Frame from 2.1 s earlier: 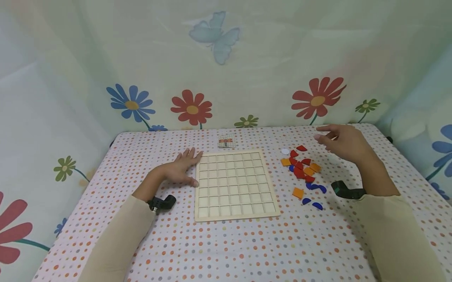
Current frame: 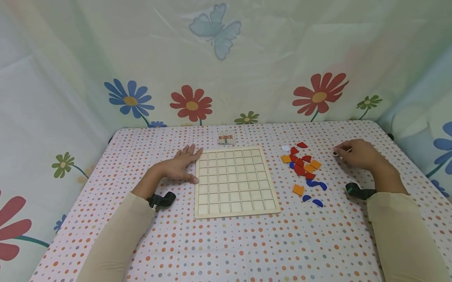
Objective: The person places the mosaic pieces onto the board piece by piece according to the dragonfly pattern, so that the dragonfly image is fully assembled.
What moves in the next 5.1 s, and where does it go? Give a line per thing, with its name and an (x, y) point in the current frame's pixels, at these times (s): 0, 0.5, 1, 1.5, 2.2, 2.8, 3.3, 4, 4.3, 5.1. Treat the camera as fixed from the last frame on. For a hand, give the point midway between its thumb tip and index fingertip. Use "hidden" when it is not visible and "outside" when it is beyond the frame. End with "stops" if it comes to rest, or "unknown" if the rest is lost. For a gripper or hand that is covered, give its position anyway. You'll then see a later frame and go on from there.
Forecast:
white googly eye piece: (335, 154) (336, 151) (334, 155) (334, 155) (322, 146) (302, 142) (266, 144) (235, 156) (231, 159) (230, 160)
right hand: (347, 151) (346, 151) (345, 156) (344, 156) (331, 148) (312, 145) (276, 147) (245, 159) (241, 162) (240, 162)

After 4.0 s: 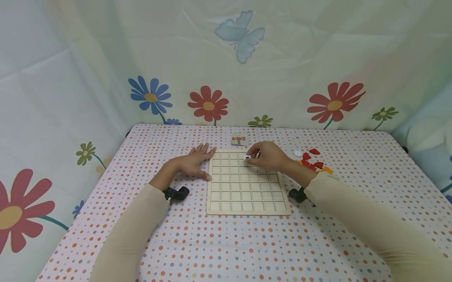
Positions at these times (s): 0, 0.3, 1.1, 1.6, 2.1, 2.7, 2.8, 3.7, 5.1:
right hand: (258, 160) (253, 163) (252, 163) (252, 164) (252, 164) (267, 155) (275, 153) (309, 154) (303, 155)

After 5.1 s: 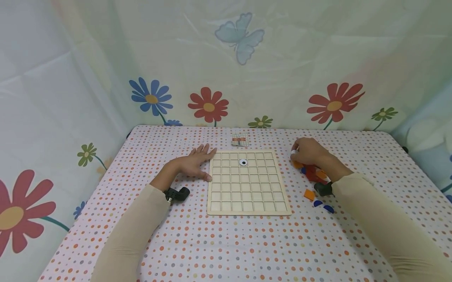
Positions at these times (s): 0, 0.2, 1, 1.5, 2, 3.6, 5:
white googly eye piece: (294, 152) (291, 150) (289, 153) (290, 152) (290, 152) (254, 158) (235, 161)
right hand: (303, 155) (301, 152) (302, 154) (300, 154) (300, 155) (264, 159) (244, 164)

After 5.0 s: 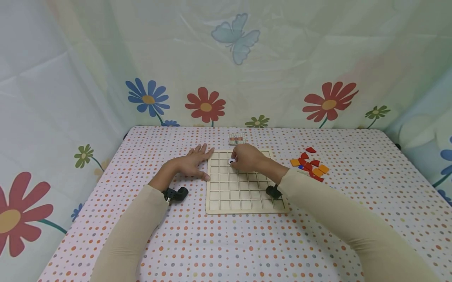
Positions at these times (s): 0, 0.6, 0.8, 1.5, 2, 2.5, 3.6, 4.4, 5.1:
right hand: (242, 163) (241, 163) (241, 163) (263, 166) (278, 172) (303, 160) (316, 155) stops

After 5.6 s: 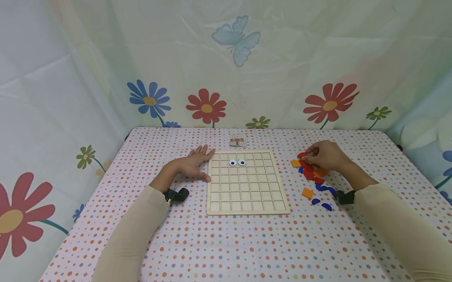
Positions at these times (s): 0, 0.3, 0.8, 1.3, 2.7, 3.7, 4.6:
red quarter-circle piece: (302, 155) (301, 156) (295, 156) (278, 162) (236, 170) stops
right hand: (316, 158) (315, 158) (307, 158) (291, 166) (248, 172) stops

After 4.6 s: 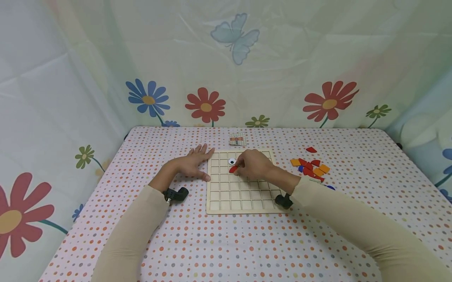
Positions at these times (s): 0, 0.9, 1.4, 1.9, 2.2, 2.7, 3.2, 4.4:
right hand: (245, 171) (244, 171) (247, 171) (263, 174) (272, 175) (287, 164) (314, 162) (320, 165)

